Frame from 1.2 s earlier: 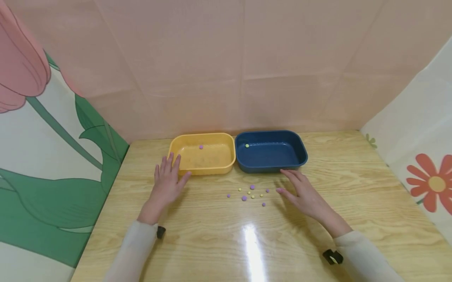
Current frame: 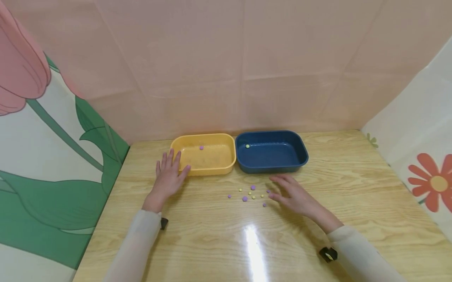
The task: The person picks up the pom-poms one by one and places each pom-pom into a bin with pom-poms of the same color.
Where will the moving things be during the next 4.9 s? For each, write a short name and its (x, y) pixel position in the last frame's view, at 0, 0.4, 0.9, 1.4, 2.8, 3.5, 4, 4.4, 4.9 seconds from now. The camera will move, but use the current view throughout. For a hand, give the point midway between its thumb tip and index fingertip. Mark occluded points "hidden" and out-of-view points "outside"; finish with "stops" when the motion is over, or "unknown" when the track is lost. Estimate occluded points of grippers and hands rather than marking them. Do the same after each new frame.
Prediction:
small purple pom-pom: (268, 192) (268, 192) (268, 192) (268, 192) (268, 189) (263, 184) (257, 179) (248, 173) (240, 165)
right hand: (279, 187) (277, 189) (277, 190) (276, 193) (277, 190) (270, 184) (263, 179) (256, 174) (247, 166)

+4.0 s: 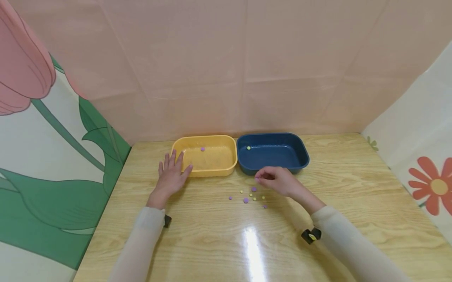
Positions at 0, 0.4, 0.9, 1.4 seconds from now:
small purple pom-pom: (258, 180) (250, 175) (241, 166) (234, 159)
right hand: (265, 180) (257, 175) (248, 167) (241, 159)

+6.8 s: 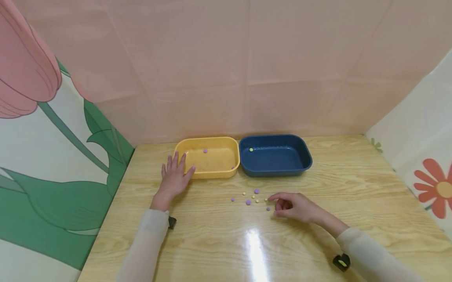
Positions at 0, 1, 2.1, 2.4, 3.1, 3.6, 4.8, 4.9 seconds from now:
small purple pom-pom: (268, 209) (268, 209) (269, 209) (269, 207) (264, 195) (256, 188) (237, 169) (235, 167)
right hand: (280, 208) (277, 211) (277, 211) (277, 208) (273, 196) (264, 190) (244, 169) (242, 168)

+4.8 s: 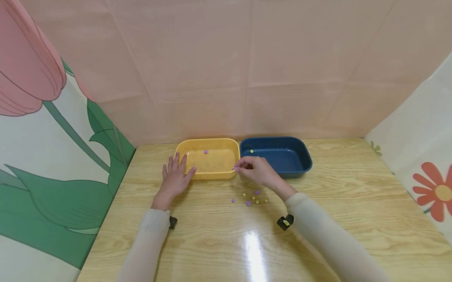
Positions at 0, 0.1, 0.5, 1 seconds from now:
small purple pom-pom: (237, 169) (236, 168) (234, 164) (230, 159)
right hand: (244, 170) (243, 169) (241, 165) (236, 159)

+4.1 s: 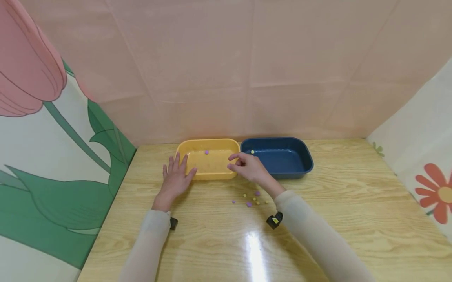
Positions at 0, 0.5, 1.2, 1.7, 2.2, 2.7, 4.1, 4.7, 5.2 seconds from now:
larger purple pom-pom: (257, 193) (257, 193) (257, 193) (257, 193) (257, 193) (257, 193) (256, 194) (252, 188) (245, 177)
right hand: (236, 164) (240, 173) (254, 184) (262, 189) (266, 191) (266, 194) (264, 195) (260, 189) (253, 179)

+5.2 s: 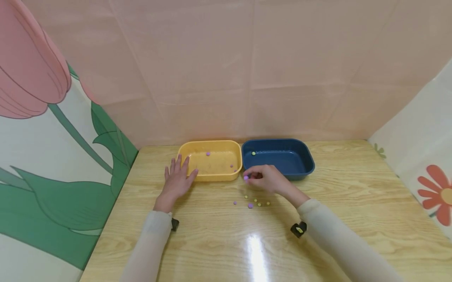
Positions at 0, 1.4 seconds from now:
larger purple pom-pom: (246, 178) (222, 158)
right hand: (254, 180) (229, 158)

